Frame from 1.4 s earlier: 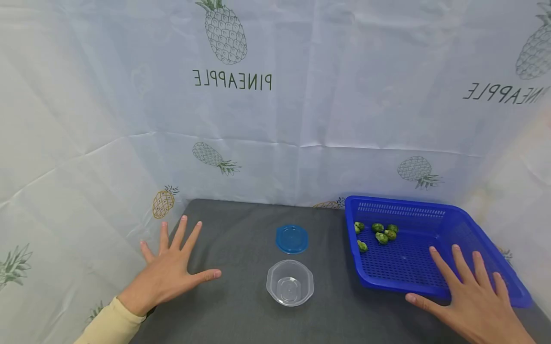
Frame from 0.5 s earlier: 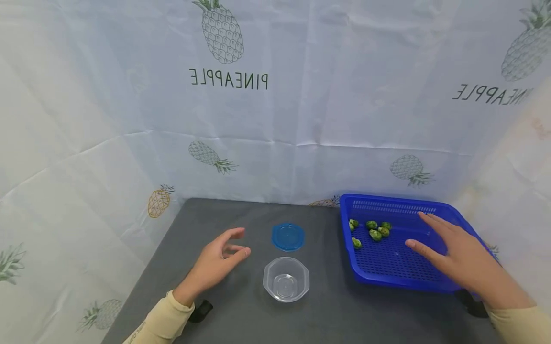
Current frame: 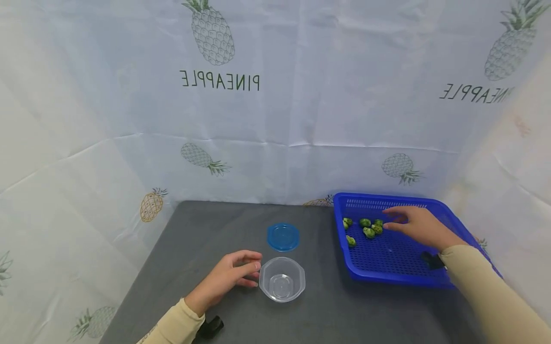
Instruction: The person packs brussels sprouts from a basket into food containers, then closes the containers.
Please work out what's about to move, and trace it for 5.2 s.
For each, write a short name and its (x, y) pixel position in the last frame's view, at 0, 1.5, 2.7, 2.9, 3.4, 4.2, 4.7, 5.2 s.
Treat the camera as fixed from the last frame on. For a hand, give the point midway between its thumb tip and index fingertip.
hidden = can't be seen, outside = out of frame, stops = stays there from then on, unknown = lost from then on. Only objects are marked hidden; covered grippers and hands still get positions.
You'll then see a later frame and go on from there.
green brussels sprout: (368, 232) (368, 232) (318, 236) (301, 245) (283, 266) (279, 279) (293, 284) (293, 284)
left hand: (259, 264) (266, 273) (268, 267) stops
right hand: (385, 222) (372, 234) (320, 238) (302, 248) (282, 270) (277, 285) (283, 275) (337, 241)

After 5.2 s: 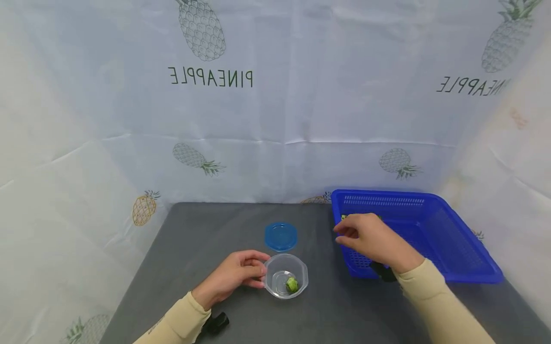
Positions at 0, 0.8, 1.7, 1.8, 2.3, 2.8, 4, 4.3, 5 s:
green brussels sprout: (375, 226) (375, 226) (375, 226) (375, 226) (373, 224) (359, 226) (283, 276) (281, 279) (275, 285)
right hand: (336, 240) (386, 221) (379, 229) (379, 230) (374, 229) (359, 230) (282, 281) (279, 285) (283, 282)

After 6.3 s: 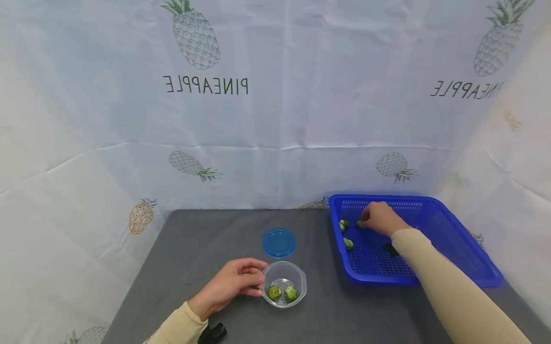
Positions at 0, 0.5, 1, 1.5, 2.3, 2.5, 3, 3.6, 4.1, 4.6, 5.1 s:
green brussels sprout: (361, 224) (360, 224) (362, 224) (365, 221) (309, 242) (295, 252) (282, 267) (281, 271) (278, 277) stops
right hand: (364, 226) (362, 227) (363, 227) (364, 225) (310, 245) (295, 255) (280, 272) (278, 277) (276, 281) (290, 268) (354, 232)

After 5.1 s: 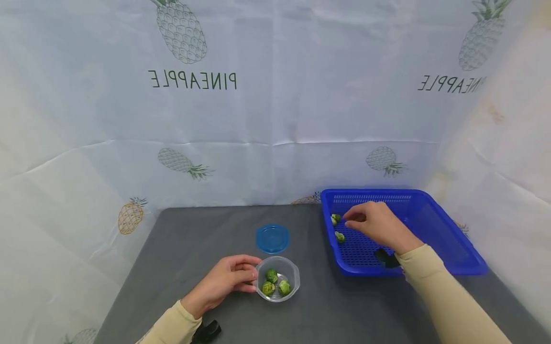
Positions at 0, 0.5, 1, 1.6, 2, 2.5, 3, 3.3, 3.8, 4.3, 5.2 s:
green brussels sprout: (339, 237) (339, 237) (339, 237) (339, 235) (345, 230) (349, 228) (302, 251) (281, 273) (276, 286) (274, 290) (277, 292)
right hand: (346, 226) (354, 230) (343, 237) (338, 240) (346, 233) (350, 231) (304, 255) (280, 276) (274, 293) (274, 290) (334, 232)

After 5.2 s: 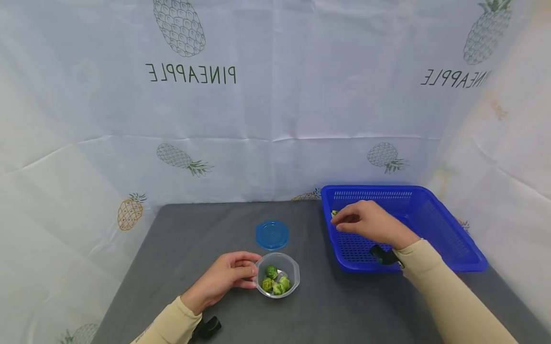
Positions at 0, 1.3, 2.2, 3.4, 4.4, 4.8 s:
green brussels sprout: (365, 214) (365, 214) (365, 215) (321, 226) (278, 262) (279, 264)
right hand: (335, 229) (372, 214) (368, 217) (321, 230) (277, 268) (277, 270)

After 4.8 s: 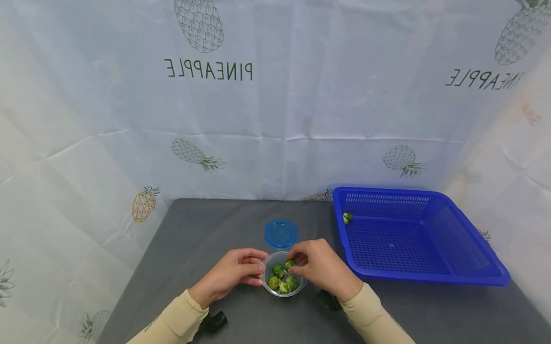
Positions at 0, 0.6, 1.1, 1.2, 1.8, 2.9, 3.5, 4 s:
right hand: (287, 270) (303, 256) (353, 220) (355, 218) (355, 217) (352, 219) (353, 220) (358, 218)

